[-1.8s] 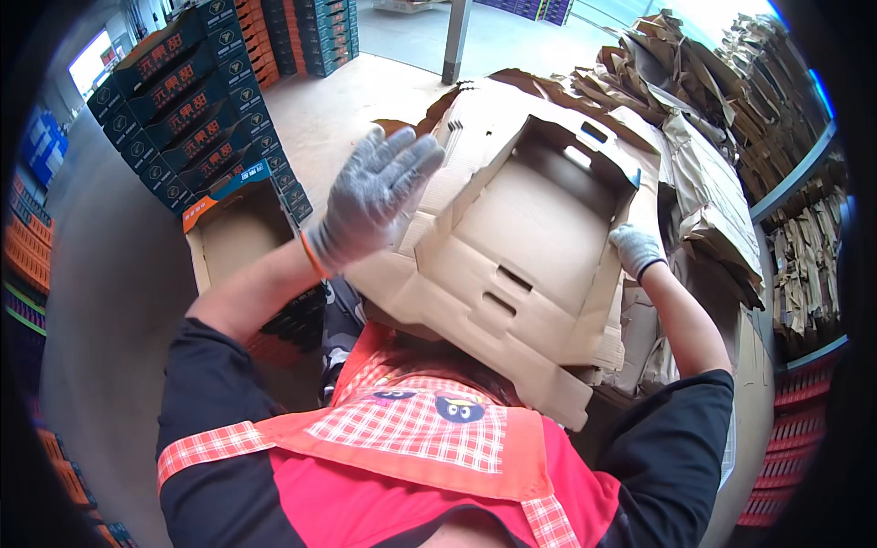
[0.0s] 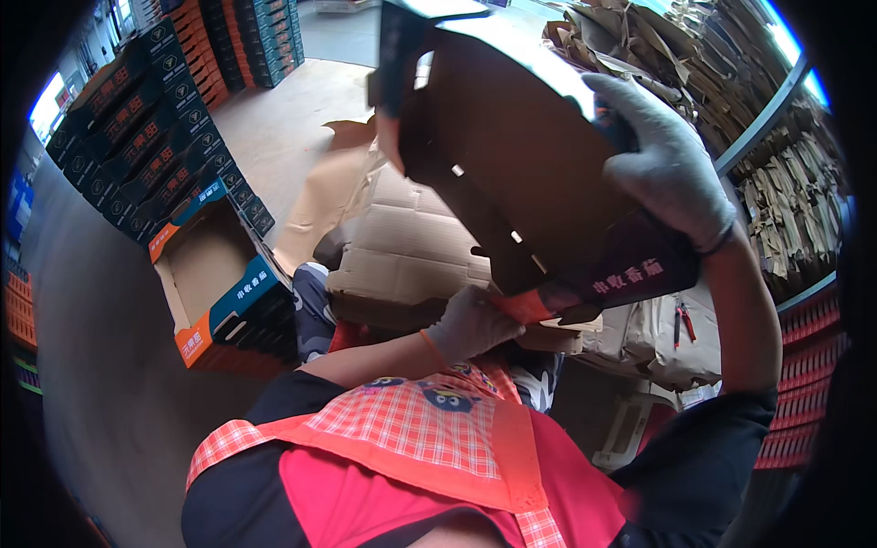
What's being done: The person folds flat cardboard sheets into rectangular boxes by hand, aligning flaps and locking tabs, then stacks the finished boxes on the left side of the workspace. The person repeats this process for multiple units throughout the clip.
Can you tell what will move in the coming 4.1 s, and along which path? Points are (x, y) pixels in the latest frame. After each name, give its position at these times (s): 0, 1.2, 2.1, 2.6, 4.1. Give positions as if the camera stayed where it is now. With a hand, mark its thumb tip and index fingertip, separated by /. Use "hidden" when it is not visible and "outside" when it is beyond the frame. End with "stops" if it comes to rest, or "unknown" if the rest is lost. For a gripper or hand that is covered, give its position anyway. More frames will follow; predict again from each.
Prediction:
teal and orange cardboard box: (528, 171) (453, 193) (572, 179) (597, 176) (241, 211)
left hand: (470, 275)/(495, 274) (623, 266)/(589, 176) (586, 296)/(634, 212) (650, 306)/(625, 154) (281, 343)/(255, 318)
right hand: (623, 159)/(591, 80) (597, 160)/(597, 155) (579, 227)/(573, 217) (614, 209)/(632, 202) (324, 270)/(275, 231)

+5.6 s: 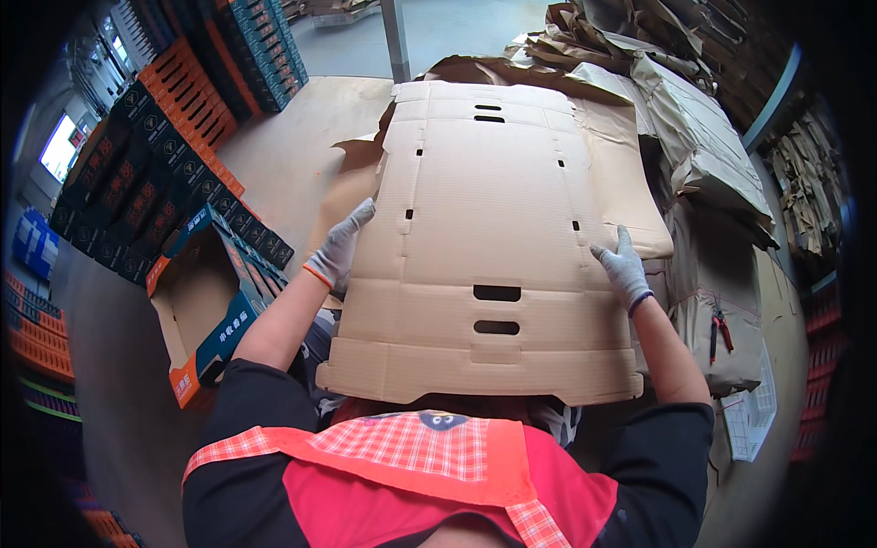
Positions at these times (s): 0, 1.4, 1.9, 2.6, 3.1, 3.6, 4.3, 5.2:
teal and orange cardboard box: (486, 226) (520, 256) (520, 268) (540, 258) (501, 357) (517, 264) (359, 338) (392, 226)
left hand: (371, 205)/(398, 204) (510, 241)/(497, 201) (403, 311)/(451, 281) (462, 254)/(465, 239) (404, 511)/(425, 437) (429, 267)/(424, 240) (522, 423)/(522, 354) (601, 277)/(557, 199)
right hand: (589, 247)/(619, 224) (553, 281)/(568, 248) (618, 321)/(627, 294) (618, 300)/(619, 287) (562, 505)/(551, 464) (600, 291)/(598, 263) (509, 132)/(516, 61) (609, 154)/(609, 157)

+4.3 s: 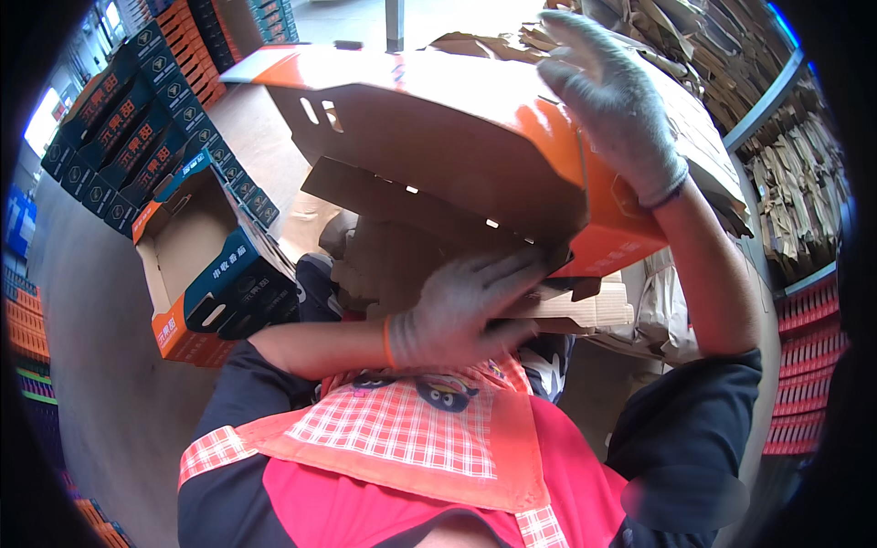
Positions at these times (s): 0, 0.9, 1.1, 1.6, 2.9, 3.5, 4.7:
teal and orange cardboard box: (452, 164) (433, 150) (431, 146) (484, 158) (539, 126) (506, 198) (490, 200)
left hand: (538, 335)/(534, 269) (604, 195)/(565, 135) (611, 183)/(574, 99) (398, 353)/(338, 211) (600, 279)/(537, 153) (371, 185)/(408, 147) (396, 210)/(396, 181)
right hand: (541, 67)/(546, 23) (604, 113)/(604, 117) (581, 87)/(577, 86) (617, 151)/(595, 153) outside (588, 201)/(583, 192) (564, 244)/(572, 215)

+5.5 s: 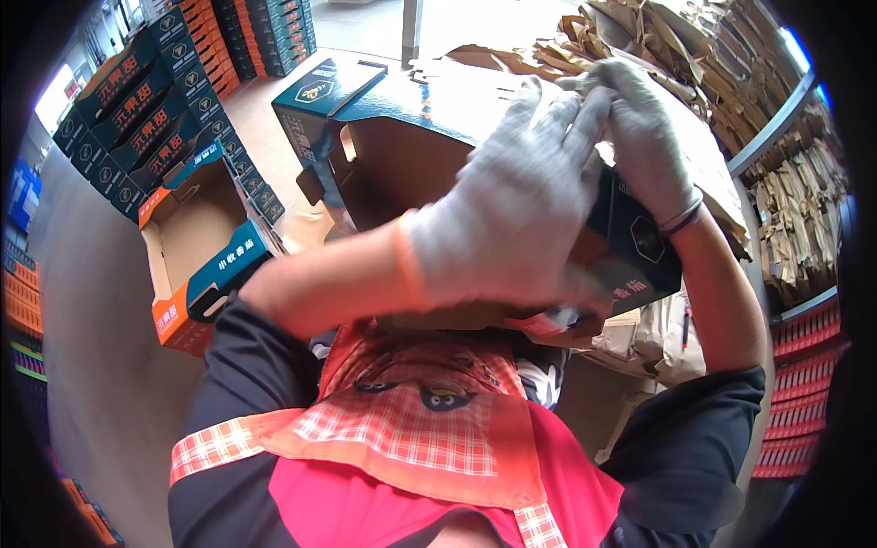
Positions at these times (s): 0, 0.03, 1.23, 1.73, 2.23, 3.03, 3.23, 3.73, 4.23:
teal and orange cardboard box: (459, 171) (459, 163) (512, 171) (594, 165) (612, 160) (432, 192) (398, 178) (180, 224) (185, 224)
teal and orange cardboard box: (445, 315) (445, 315) (445, 315) (445, 315) (445, 315) (445, 315) (445, 315) (445, 315) (431, 168)
left hand: (593, 289)/(584, 172) (599, 280)/(584, 171) (445, 319)/(497, 197) (622, 298)/(658, 215) (657, 310)/(633, 171) (316, 288)/(287, 238) (248, 310)/(201, 278) (262, 306)/(239, 287) (373, 284)/(360, 292)
right hand: (587, 98)/(586, 87) (600, 100)/(600, 92) (598, 132)/(590, 87) (595, 228)/(582, 222) (645, 214)/(662, 210) (461, 287)/(449, 204) (434, 271)/(426, 199) (213, 274)/(185, 235) (389, 253)/(381, 212)

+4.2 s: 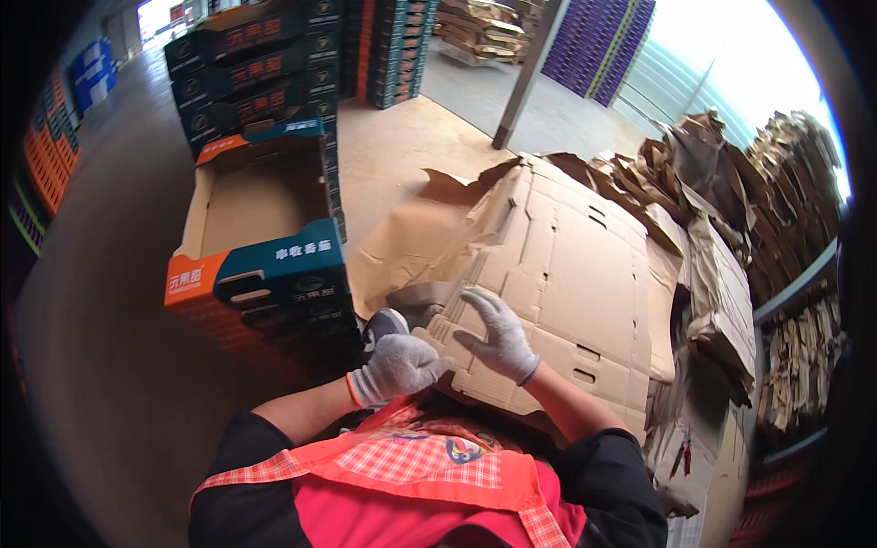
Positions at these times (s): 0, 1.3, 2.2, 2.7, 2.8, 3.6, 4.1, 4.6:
teal and orange cardboard box: (555, 288) (578, 332) (605, 335) (591, 386) (599, 360) (650, 305) (567, 283) (554, 266)
left hand: (445, 362)/(426, 363) (479, 250)/(484, 256) (534, 325)/(514, 312) (487, 458)/(466, 438) (502, 400)/(496, 381) (548, 375)/(562, 375) (625, 399)/(641, 300) (663, 369)/(650, 299)
right hand: (464, 335)/(471, 297) (644, 365)/(637, 357) (624, 386)/(635, 370) (578, 497)/(574, 491) (594, 454)/(590, 443) (715, 323)/(711, 264) (657, 249)/(650, 236) (699, 295)/(697, 306)

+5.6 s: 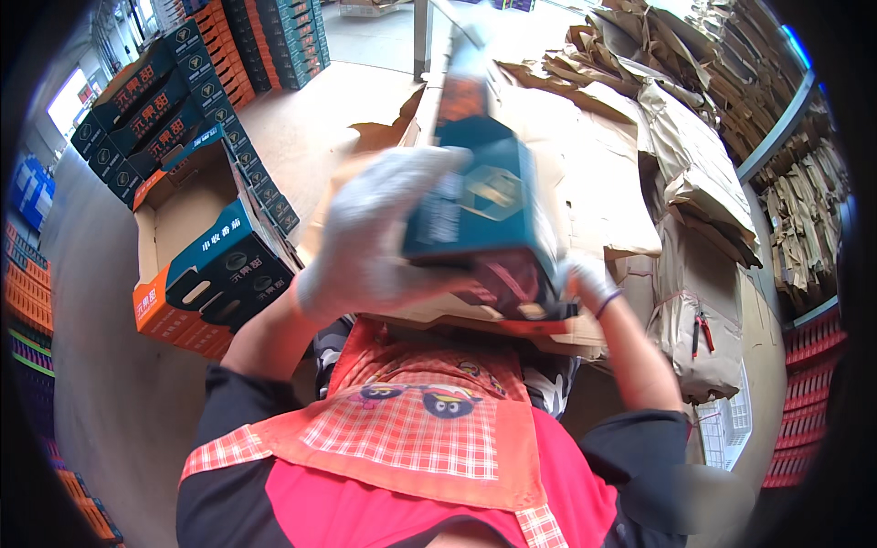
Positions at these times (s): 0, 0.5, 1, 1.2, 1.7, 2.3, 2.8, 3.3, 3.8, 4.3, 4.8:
teal and orange cardboard box: (486, 185) (572, 146) (552, 144) (549, 157) (478, 149) (534, 223) (498, 264) (529, 230) (468, 192) (480, 209) (456, 179)
left hand: (459, 284)/(451, 177) (645, 287)/(637, 144) (620, 326)/(592, 191) (597, 308)/(558, 182) (487, 347)/(512, 305) (466, 235)/(463, 218) (367, 350)/(406, 335) (432, 230)/(430, 213) (518, 333)/(518, 314) (605, 233)/(566, 162) (615, 241)/(580, 158)
right hand: (571, 230)/(563, 232) (646, 183)/(648, 149) (572, 179)/(567, 166) (521, 109)/(516, 76) (552, 197)/(554, 191) (590, 269)/(598, 243) (576, 392)/(560, 359) (611, 252)/(605, 241) (538, 171)/(524, 131) (657, 142)/(657, 143) (587, 135)/(591, 144)

